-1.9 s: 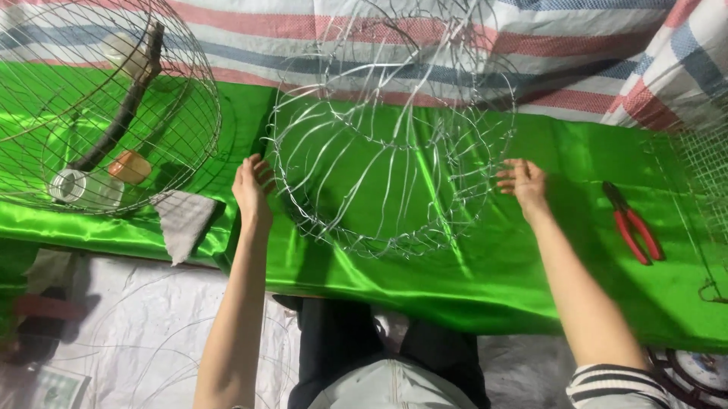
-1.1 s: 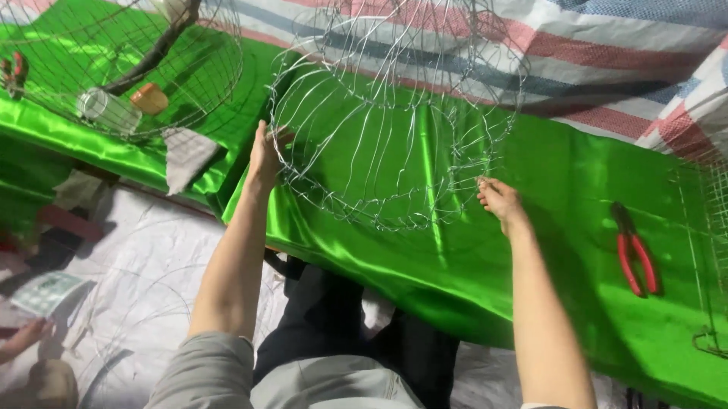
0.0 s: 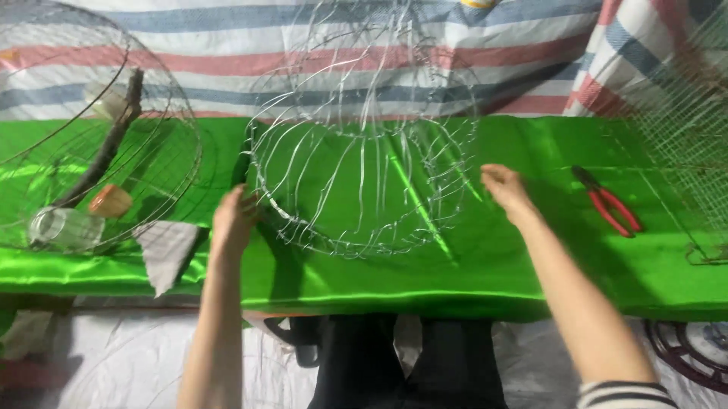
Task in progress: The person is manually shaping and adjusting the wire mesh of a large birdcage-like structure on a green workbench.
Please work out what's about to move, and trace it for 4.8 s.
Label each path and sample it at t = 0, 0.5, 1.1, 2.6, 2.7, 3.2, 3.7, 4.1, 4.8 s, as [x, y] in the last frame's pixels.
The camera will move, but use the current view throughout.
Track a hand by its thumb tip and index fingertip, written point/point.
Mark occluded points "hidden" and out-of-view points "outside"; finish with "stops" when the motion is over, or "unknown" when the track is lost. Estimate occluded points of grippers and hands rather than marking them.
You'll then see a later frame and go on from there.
left hand: [239, 186]/[244, 184] [292, 137]/[289, 91] [308, 130]/[301, 97] [300, 133]/[295, 102] [301, 134]/[297, 101] [300, 136]/[297, 101] [301, 135]/[297, 102] [297, 137]/[294, 102] [296, 144]/[299, 96]
right hand: [482, 174]/[481, 165] [457, 178]/[458, 154] [453, 177]/[446, 179] [460, 182]/[445, 180] [462, 180]/[445, 179] [459, 174]/[444, 176] [458, 197]/[444, 169] [464, 183]/[450, 163] [487, 180]/[493, 163]

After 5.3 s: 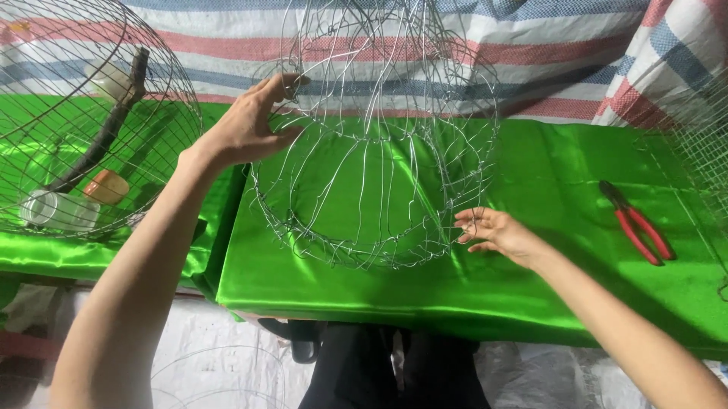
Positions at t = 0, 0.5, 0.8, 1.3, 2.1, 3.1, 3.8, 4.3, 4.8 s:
silver wire cage frame: [375, 127] [375, 125] [375, 125] [372, 127] [365, 129] [369, 127] [371, 128] [352, 119] [364, 128]
left hand: [299, 130]/[305, 84] [299, 128]/[306, 84] [300, 130]/[307, 80] [292, 137]/[295, 68] [295, 129]/[305, 95] [294, 135]/[294, 98] [295, 135]/[297, 72] [239, 104]/[257, 108] [271, 85]/[264, 76]
right hand: [465, 230]/[458, 220] [482, 216]/[463, 210] [483, 220]/[467, 205] [559, 119]/[552, 102] [437, 113]/[458, 11] [446, 113]/[469, 18] [437, 98]/[477, 23] unknown

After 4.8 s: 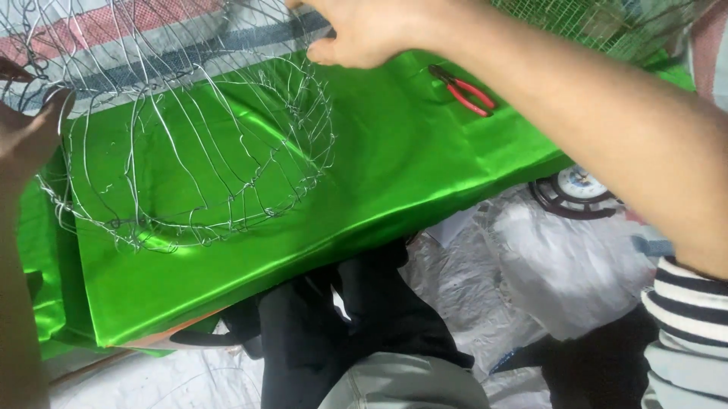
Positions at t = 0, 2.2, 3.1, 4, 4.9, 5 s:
silver wire cage frame: [176, 91] [197, 109] [195, 114] [228, 109] [222, 115] [224, 116]
right hand: [315, 54]/[295, 10] [294, 107]/[303, 118] [350, 95]/[341, 50] [374, 94]/[366, 90] [348, 84]/[338, 91] [348, 86]/[338, 90]

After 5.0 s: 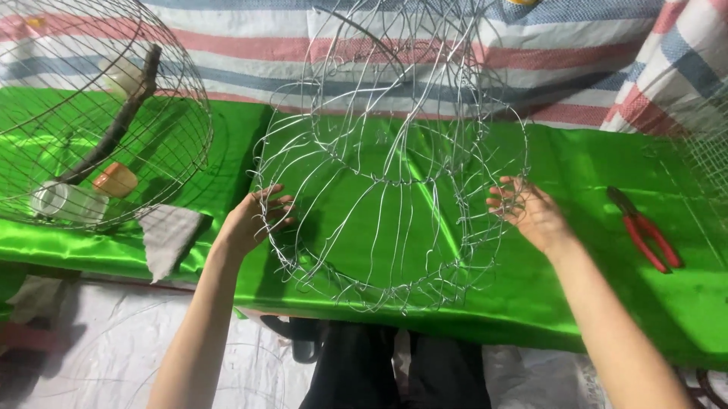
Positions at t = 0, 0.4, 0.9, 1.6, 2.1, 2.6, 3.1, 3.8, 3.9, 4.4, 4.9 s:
silver wire cage frame: [394, 159] [405, 162] [411, 156] [410, 156] [410, 144] [381, 140] [401, 122] [404, 121] [407, 122] [404, 125] [402, 129]
left hand: [267, 193]/[281, 186] [269, 186]/[283, 181] [265, 177]/[287, 173] [268, 172]/[294, 168] [262, 169]/[287, 159] [251, 175]/[272, 162] [257, 159]/[279, 148] [276, 163]/[289, 154] [278, 164]/[293, 154] [274, 163]/[284, 159] [260, 105]/[287, 108]
right hand: [517, 177]/[504, 176] [518, 180]/[500, 178] [520, 182]/[503, 180] [515, 183]/[500, 180] [522, 155]/[503, 151] [515, 139]/[497, 132] [507, 122]/[493, 119] [506, 124]/[488, 126] [509, 126]/[488, 129] [534, 131]/[508, 136] [525, 185]/[517, 184]

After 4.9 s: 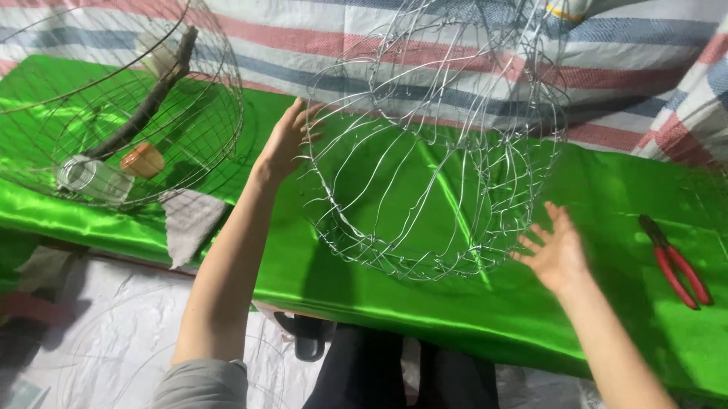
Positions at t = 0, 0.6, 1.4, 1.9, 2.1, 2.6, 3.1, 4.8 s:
silver wire cage frame: [438, 136] [438, 132] [437, 136] [439, 144] [436, 145] [425, 146] [431, 145] [491, 118]
left hand: [298, 99]/[321, 104] [313, 98]/[325, 103] [328, 180]/[308, 158] [317, 192]/[302, 178] [283, 149]/[283, 143] [285, 140]/[293, 137] [310, 163]/[314, 147] [386, 61]/[378, 26]
right hand: [560, 206]/[548, 204] [544, 209]/[534, 200] [564, 137]/[541, 129] [555, 136]/[540, 134] [575, 152]/[560, 150] [587, 150]/[591, 135] [547, 82]/[569, 4] [674, 29]/outside

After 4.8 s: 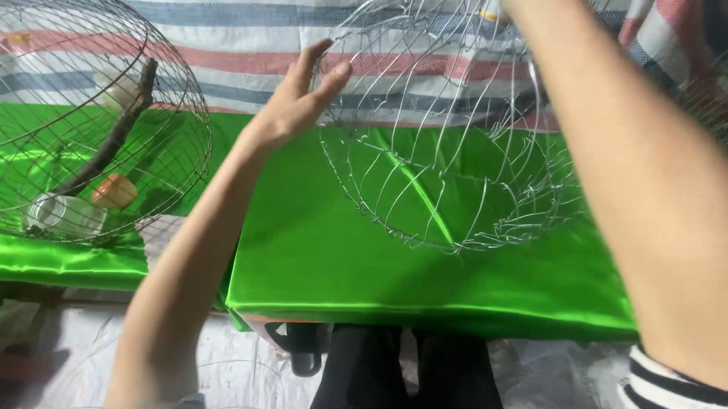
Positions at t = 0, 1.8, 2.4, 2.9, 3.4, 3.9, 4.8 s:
silver wire cage frame: [446, 114] [429, 143] stops
left hand: [342, 70]/[331, 41] [317, 215]/[314, 210] [351, 246]/[344, 246] [357, 235]/[370, 241] [355, 235]/[368, 246] [361, 243]/[362, 243] [329, 235]/[358, 238]
right hand: [578, 21]/outside [509, 86]/[494, 81] [421, 307]/[411, 262] [384, 276]/[394, 260] [389, 272]/[399, 260] [394, 273]/[405, 260] [390, 273]/[403, 268]

